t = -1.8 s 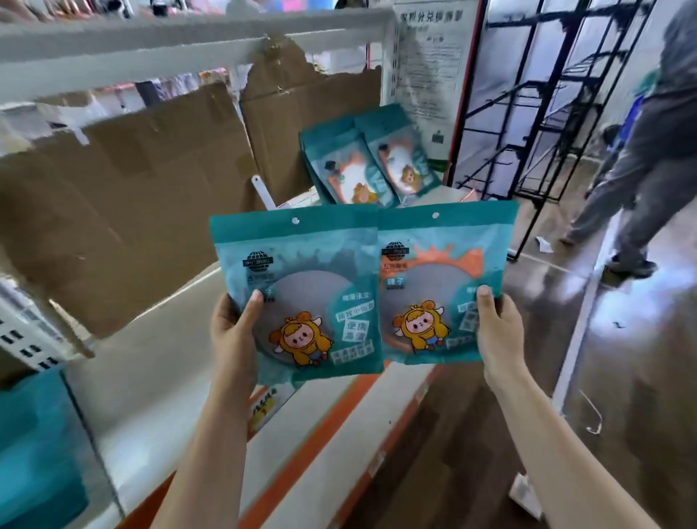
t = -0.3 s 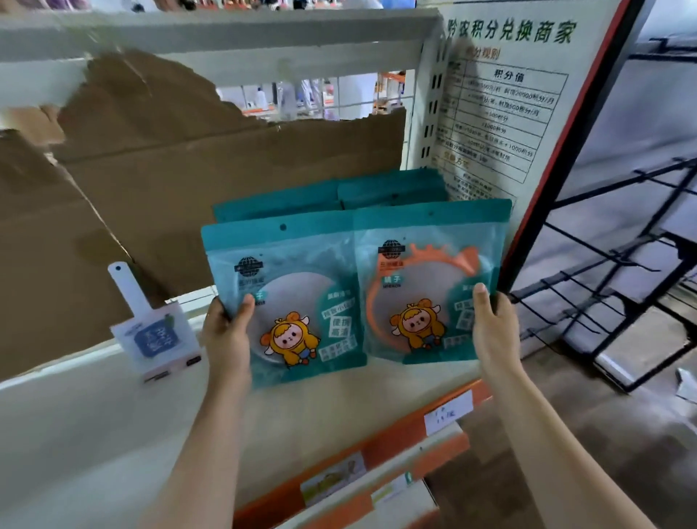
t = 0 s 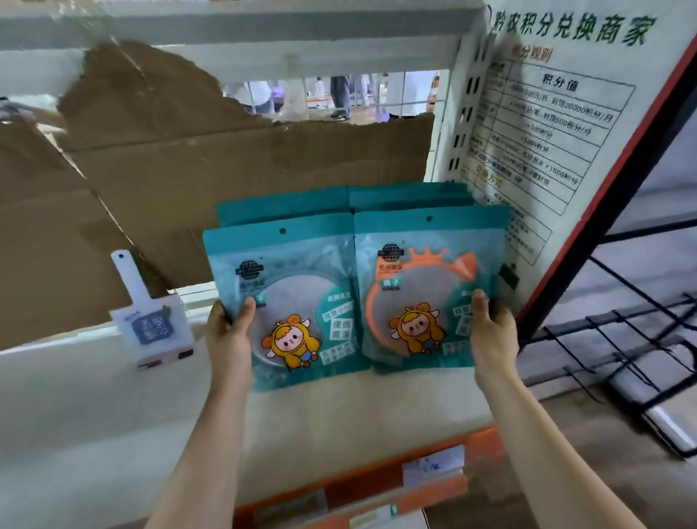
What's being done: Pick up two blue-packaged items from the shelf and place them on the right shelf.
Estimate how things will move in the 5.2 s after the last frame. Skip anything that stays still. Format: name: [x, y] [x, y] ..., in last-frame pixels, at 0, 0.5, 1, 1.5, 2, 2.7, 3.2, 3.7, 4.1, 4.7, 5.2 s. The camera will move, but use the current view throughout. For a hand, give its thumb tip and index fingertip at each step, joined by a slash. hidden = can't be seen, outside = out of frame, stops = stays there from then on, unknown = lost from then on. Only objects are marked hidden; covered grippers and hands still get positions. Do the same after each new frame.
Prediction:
teal packet with blue round mirror: [285, 302] [297, 307] stops
left hand: [253, 299]/[247, 291] [261, 300]/[248, 305] [285, 316]/[234, 292] [211, 389]/[178, 361] outside outside unknown
right hand: [482, 287]/[474, 300] [452, 289]/[488, 284] [438, 312]/[471, 288] [304, 371]/[303, 329] [43, 511]/[51, 452] outside outside outside outside outside outside

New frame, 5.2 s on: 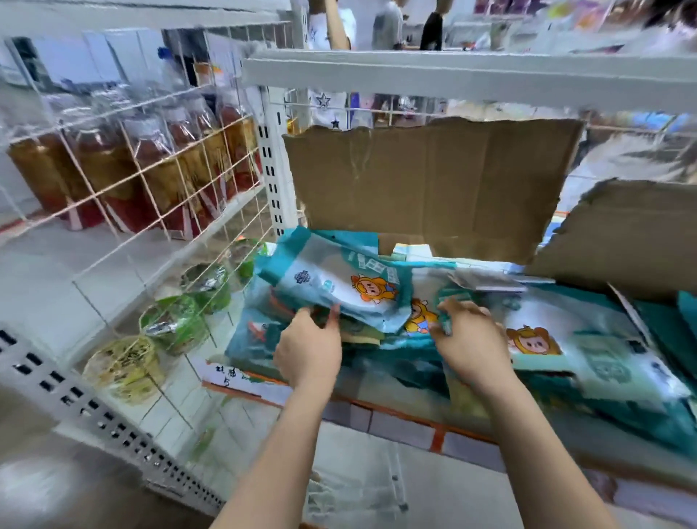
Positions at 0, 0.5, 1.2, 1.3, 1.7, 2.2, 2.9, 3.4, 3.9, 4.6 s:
teal packet with blue round mirror: [340, 279] [343, 277] [338, 302] [334, 300] [340, 315] [337, 311] [333, 276] [356, 290] [415, 351] outside
teal packet with blue round mirror: [427, 300] [427, 300] [427, 300] [427, 300] [434, 318] [442, 322] [471, 268] [535, 312] [636, 463] hidden
left hand: [332, 302]/[316, 313] [332, 299]/[335, 309] [276, 284]/[270, 277] [271, 284]/[265, 276] [316, 275]/[285, 275] [310, 271]/[293, 279] [297, 253]/[290, 256] [309, 260]/[313, 255] [369, 308]/[374, 311] outside
right hand: [434, 318]/[440, 306] [434, 340]/[442, 321] [418, 347]/[420, 310] [426, 323]/[429, 321] [443, 307]/[474, 307] [456, 320]/[457, 317] [515, 299]/[517, 276] [615, 314]/[591, 338] outside unknown

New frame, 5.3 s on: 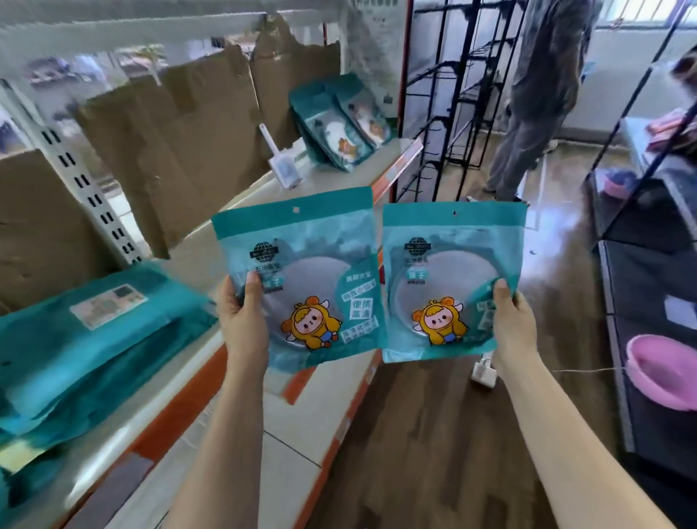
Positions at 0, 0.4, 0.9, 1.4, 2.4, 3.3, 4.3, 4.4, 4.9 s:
teal packet with blue round mirror: [305, 279] [332, 232] [355, 199] [345, 163] [327, 153] [321, 165] [320, 159] stops
teal packet with blue round mirror: [451, 281] [455, 226] [461, 178] [438, 136] [385, 110] [372, 122] [380, 112] [380, 112] hidden
left hand: [252, 270]/[260, 271] [303, 206]/[308, 201] [346, 170]/[347, 166] [341, 133]/[331, 136] [330, 127]/[336, 126] [321, 134]/[315, 143] [335, 161]/[319, 164] [337, 167]/[318, 168] [359, 208]/[337, 212]
right hand: [501, 277]/[488, 287] [496, 223]/[485, 234] [489, 175]/[482, 185] [461, 133]/[454, 142] [398, 105]/[396, 111] [379, 125]/[389, 121] [363, 139]/[358, 129] [361, 146]/[353, 134] [348, 178]/[331, 175]

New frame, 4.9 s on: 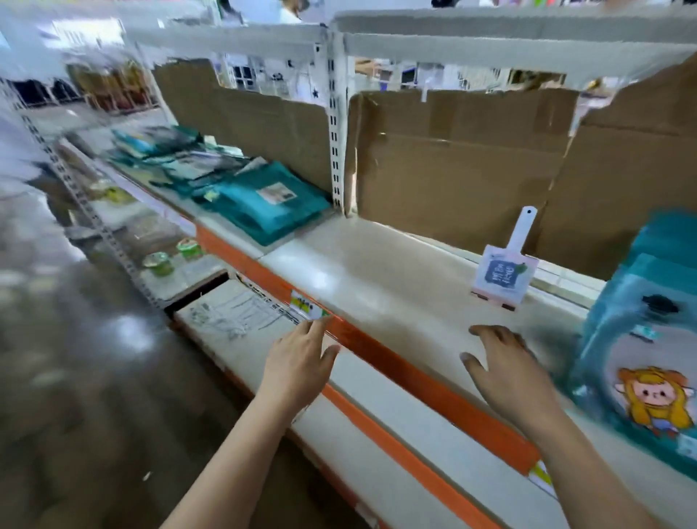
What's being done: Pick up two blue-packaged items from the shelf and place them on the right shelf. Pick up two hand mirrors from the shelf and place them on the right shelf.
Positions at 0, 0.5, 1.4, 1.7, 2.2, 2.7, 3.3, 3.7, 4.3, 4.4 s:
lavender hand mirror: hidden hidden hidden [207, 151] [207, 151] [207, 151] [207, 151] [206, 148] [189, 135] [185, 130]
left hand: [340, 336]/[329, 304] [212, 294]/[208, 272] [127, 243]/[121, 232] [100, 232]/[100, 224] [111, 192]/[116, 186] [156, 145]/[160, 148] [215, 149]/[227, 141] [212, 155]/[219, 150] [201, 128]/[202, 130] [197, 123]/[197, 125]
right hand: [462, 347]/[469, 322] [311, 293]/[321, 276] [193, 217]/[199, 209] [174, 207]/[180, 198] [163, 177]/[166, 176] [185, 160]/[192, 161] [199, 159]/[212, 160] [185, 166]/[205, 156] [192, 153]/[206, 155] [205, 144]/[212, 152]

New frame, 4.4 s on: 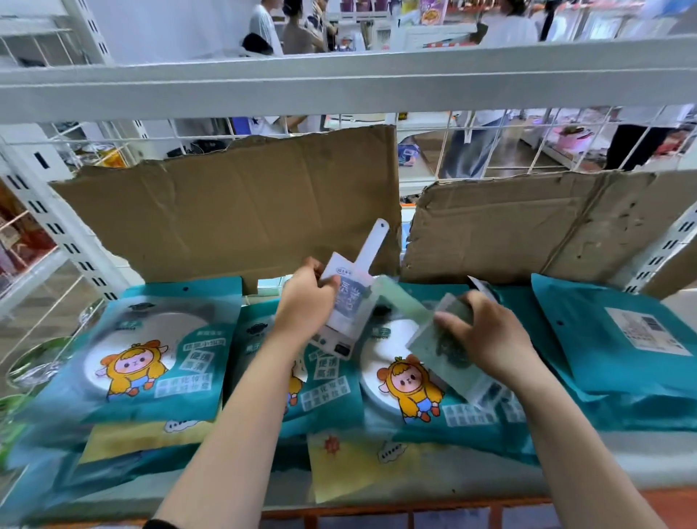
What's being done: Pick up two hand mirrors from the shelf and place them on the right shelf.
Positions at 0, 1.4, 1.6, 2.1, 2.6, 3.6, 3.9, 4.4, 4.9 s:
lavender hand mirror: [347, 300] [595, 389] outside outside outside outside outside outside outside
green hand mirror: [453, 349] [696, 417] outside outside outside outside outside outside outside
left hand: [335, 269]/[330, 273] [548, 358]/[574, 349] [671, 377]/outside outside outside outside outside outside outside
right hand: [430, 309]/[452, 315] outside outside outside outside outside outside outside outside

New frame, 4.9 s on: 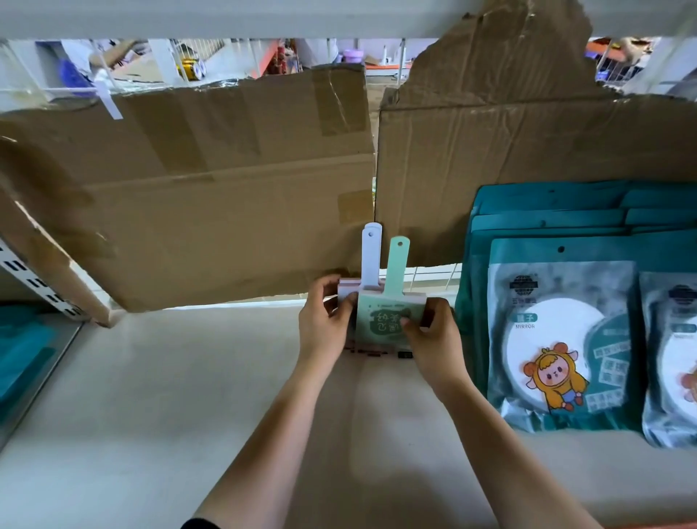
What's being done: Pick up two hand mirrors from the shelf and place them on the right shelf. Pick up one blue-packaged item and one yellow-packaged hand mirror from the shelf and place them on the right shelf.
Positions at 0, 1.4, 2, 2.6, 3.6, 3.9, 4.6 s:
green hand mirror: [389, 319] [368, 331] [368, 331] hidden hidden hidden hidden
left hand: [348, 293]/[339, 276] [242, 388]/[232, 346] outside outside unknown
right hand: [405, 317]/[414, 308] [378, 381]/[408, 332] outside/[177, 472] outside outside outside outside

